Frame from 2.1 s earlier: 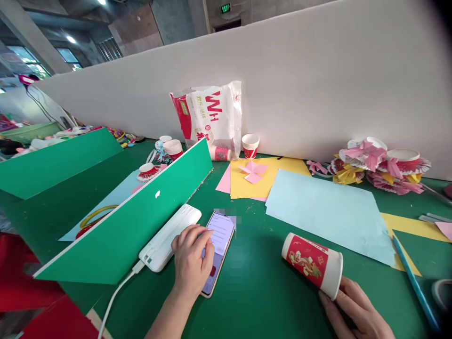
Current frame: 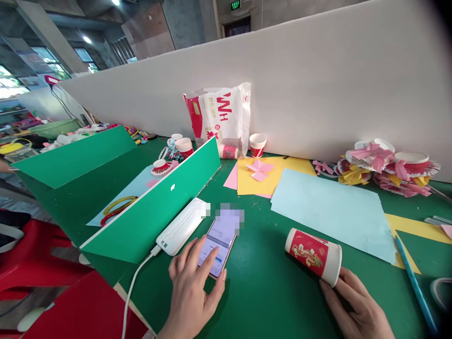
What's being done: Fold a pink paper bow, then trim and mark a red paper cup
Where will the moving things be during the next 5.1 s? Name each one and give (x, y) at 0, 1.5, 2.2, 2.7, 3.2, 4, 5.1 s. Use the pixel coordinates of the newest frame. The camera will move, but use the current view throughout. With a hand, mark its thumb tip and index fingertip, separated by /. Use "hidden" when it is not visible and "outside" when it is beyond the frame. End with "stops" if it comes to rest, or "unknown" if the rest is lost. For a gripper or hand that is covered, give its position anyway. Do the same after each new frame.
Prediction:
left hand: (217, 271)/(220, 251) (234, 240)/(229, 222) (237, 242)/(230, 223) (239, 236)/(231, 217) (233, 249)/(229, 229) (231, 248)/(226, 226) (235, 249)/(229, 226)

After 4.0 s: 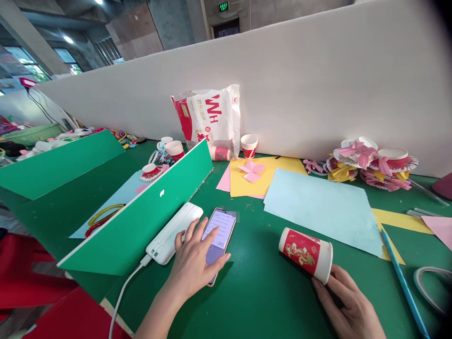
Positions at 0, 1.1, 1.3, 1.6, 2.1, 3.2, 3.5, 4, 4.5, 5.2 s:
red paper cup with gold pattern: (306, 253) (306, 253) (305, 254) (306, 254) (305, 253) (329, 254) (329, 264) (329, 267) (322, 262) (326, 268)
scissors with red and yellow handles: hidden hidden hidden hidden hidden outside outside outside (409, 259) (392, 289)
left hand: (224, 253)/(219, 230) (229, 253)/(222, 230) (226, 250)/(219, 227) (225, 265)/(220, 238) (228, 267)/(224, 240) (308, 233)/(314, 234) (310, 243)/(317, 243) (311, 246)/(317, 244) (305, 242)/(310, 240) (324, 258)/(309, 238)
right hand: (316, 283)/(307, 270) (316, 284)/(308, 271) (317, 283)/(308, 272) (316, 284)/(308, 272) (317, 283)/(308, 272) outside outside outside (396, 271)/(410, 269) (357, 296)/(363, 279)

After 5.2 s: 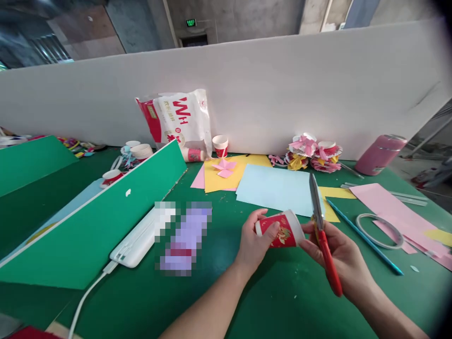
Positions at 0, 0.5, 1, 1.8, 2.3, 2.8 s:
scissors with red and yellow handles: (320, 232) (323, 234) (325, 243) (324, 238) (327, 236) (324, 244)
left hand: (278, 223)/(270, 213) (279, 227)/(265, 211) (274, 221)/(272, 220) (279, 227)/(280, 225) (295, 250)/(275, 223) (290, 241)/(276, 223)
right hand: (299, 242)/(305, 232) (299, 243)/(304, 237) (295, 251)/(304, 260) (301, 244)/(299, 249) (300, 244)/(301, 246) (298, 247)/(297, 251)

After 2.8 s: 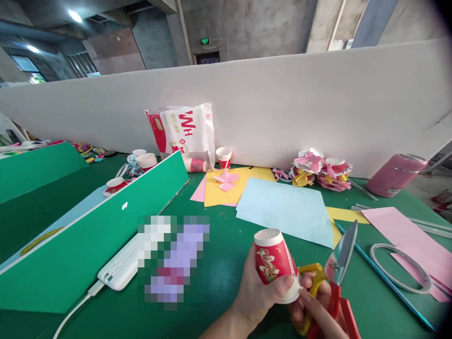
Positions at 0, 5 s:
red paper cup with gold pattern: (276, 264) (296, 249)
scissors with red and yellow handles: (333, 284) (354, 268)
right hand: (302, 286)/(301, 288) (322, 264)/(326, 263)

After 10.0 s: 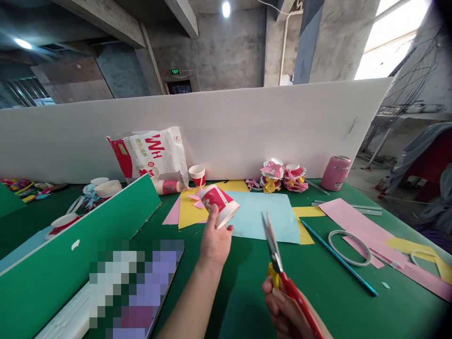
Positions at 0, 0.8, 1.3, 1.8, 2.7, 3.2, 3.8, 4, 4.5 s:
red paper cup with gold pattern: (220, 204) (262, 257) (264, 257) (236, 240) (278, 266) (273, 308) (270, 303) (269, 302) (268, 315)
scissors with red and yellow handles: (280, 269) (302, 255) (304, 254) (293, 260) (318, 255) (300, 266) (299, 262) (299, 261) (297, 265)
left hand: (214, 206)/(222, 201) (279, 264)/(277, 252) (282, 268)/(280, 251) (249, 243)/(239, 230) (259, 252)/(248, 234) (286, 296)/(279, 273) (279, 278)/(268, 272) (278, 274)/(271, 271) (280, 278)/(274, 283)
right hand: (273, 285)/(265, 290) (278, 269)/(283, 264) (282, 264)/(285, 260) (277, 274)/(287, 268) (297, 259)/(299, 254) (283, 280)/(283, 267) (281, 271)/(282, 262) (280, 271)/(282, 264) (279, 281)/(280, 268)

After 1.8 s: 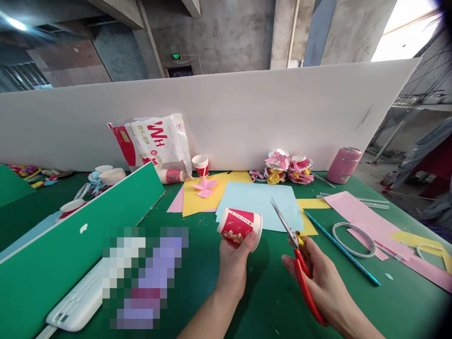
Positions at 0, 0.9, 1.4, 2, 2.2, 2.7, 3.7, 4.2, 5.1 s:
red paper cup with gold pattern: (240, 228) (282, 254) (276, 292) (273, 288) (272, 287) (271, 299) (271, 302) stops
scissors with red and yellow handles: (297, 249) (324, 245) (305, 254) (304, 251) (303, 250) (301, 254) (298, 254) stops
left hand: (253, 231)/(243, 219) (263, 240)/(251, 223) (290, 282)/(282, 261) (283, 265)/(272, 259) (282, 261)/(274, 258) (283, 265)/(278, 270) (280, 257)/(274, 267) stops
right hand: (281, 261)/(291, 256) (302, 248)/(304, 243) (287, 267)/(286, 255) (285, 259)/(286, 250) (285, 259)/(286, 252) (283, 268)/(284, 256) (281, 263)/(282, 258) (277, 267)/(281, 258) (278, 269)/(282, 259)

